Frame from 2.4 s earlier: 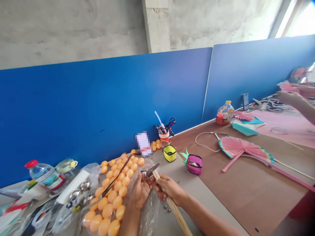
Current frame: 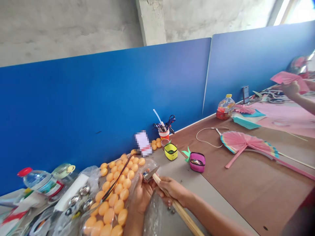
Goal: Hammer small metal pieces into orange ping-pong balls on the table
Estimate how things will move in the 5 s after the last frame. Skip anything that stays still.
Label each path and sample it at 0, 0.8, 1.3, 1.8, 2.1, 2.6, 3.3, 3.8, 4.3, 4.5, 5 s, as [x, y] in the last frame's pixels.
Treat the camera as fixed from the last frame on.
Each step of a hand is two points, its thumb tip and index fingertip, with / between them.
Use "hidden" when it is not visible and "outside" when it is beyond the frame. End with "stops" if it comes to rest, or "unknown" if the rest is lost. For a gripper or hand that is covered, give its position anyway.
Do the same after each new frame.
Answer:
wooden-handled hammer: [173, 203] [172, 204] [171, 205] [172, 204] [174, 196] [174, 197] [173, 198] [167, 197] [165, 197] [166, 197] [170, 195]
right hand: [155, 182]/[155, 186] [154, 186]/[156, 194] [154, 186]/[156, 194] [154, 184]/[157, 191] [162, 182]/[157, 179] [161, 179]/[152, 174] [159, 178]/[152, 173] [159, 175]/[157, 178] [158, 185]/[151, 182] [158, 186]/[152, 182] [158, 187]/[149, 181]

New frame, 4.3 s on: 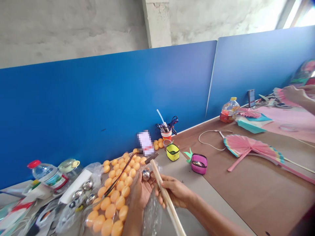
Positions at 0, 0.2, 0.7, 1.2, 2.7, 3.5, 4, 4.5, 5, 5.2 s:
wooden-handled hammer: [166, 195] [167, 195] [171, 194] [173, 196] [174, 196] [176, 196] [173, 197] [175, 196] stops
left hand: [143, 170]/[147, 169] [143, 170]/[147, 170] [143, 170]/[147, 170] [142, 169]/[145, 172] [141, 170]/[144, 172] [141, 171]/[143, 172] [141, 171]/[142, 173] stops

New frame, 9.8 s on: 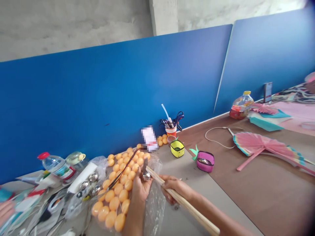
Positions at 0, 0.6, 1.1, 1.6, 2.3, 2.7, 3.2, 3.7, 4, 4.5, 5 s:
wooden-handled hammer: [177, 197] [181, 191] [179, 191] [179, 192] [178, 194] [176, 195] [179, 193] [177, 194] [178, 194] [178, 194] [175, 195]
shiny silver metal ball: [147, 176] [146, 175] [144, 176] [146, 170] [145, 170] stops
right hand: [164, 186]/[152, 181] [165, 179]/[157, 177] [165, 180]/[157, 178] [166, 182]/[153, 174] [164, 183]/[153, 176] [164, 184]/[152, 177] [166, 182]/[154, 176] [165, 182]/[155, 178] [166, 183]/[155, 178] [165, 184]/[153, 177] [165, 185]/[152, 176]

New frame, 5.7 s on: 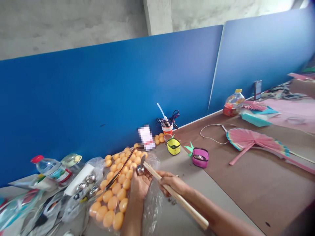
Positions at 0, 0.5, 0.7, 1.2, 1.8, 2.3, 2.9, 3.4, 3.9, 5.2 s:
wooden-handled hammer: [171, 191] [173, 192] [176, 186] [173, 193] [175, 189] [171, 192] [175, 191] [173, 193] [175, 192] [177, 186]
shiny silver metal ball: [140, 170] [139, 170] [141, 169] [140, 172] [143, 170] [143, 171] [141, 172] [139, 174] [139, 174] [141, 177]
left hand: [136, 165]/[142, 166] [136, 165]/[141, 167] [139, 166]/[140, 164] [137, 167]/[138, 162] [136, 166]/[139, 163] [135, 166]/[138, 162] [138, 168]/[137, 160] [135, 166]/[137, 160] [132, 167]/[136, 159] [134, 166]/[141, 163]
right hand: [161, 182]/[149, 176] [161, 184]/[148, 178] [166, 176]/[152, 167] [161, 186]/[148, 180] [163, 182]/[149, 174] [161, 184]/[149, 178] [162, 184]/[149, 178] [162, 187]/[148, 180] [161, 186]/[149, 181] [165, 175]/[154, 170]

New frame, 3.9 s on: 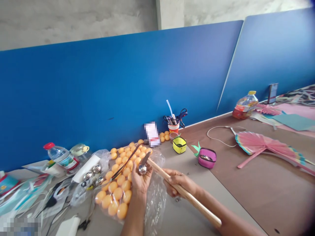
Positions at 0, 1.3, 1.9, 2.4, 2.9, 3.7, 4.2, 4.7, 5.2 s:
shiny silver metal ball: [142, 169] [145, 172] [145, 165] [146, 164] [147, 167] [145, 166] [144, 172] stops
left hand: [136, 162]/[140, 155] [138, 161]/[145, 159] [141, 159]/[147, 162] [143, 159]/[145, 164] [140, 161]/[144, 159] [139, 161]/[143, 157] [139, 162]/[141, 155] stops
right hand: [166, 182]/[153, 176] [171, 171]/[159, 167] [171, 173]/[158, 166] [167, 179]/[155, 170] [165, 180]/[154, 176] [166, 178]/[153, 169] [164, 181]/[152, 177] [166, 180]/[153, 173] [164, 182]/[152, 177]

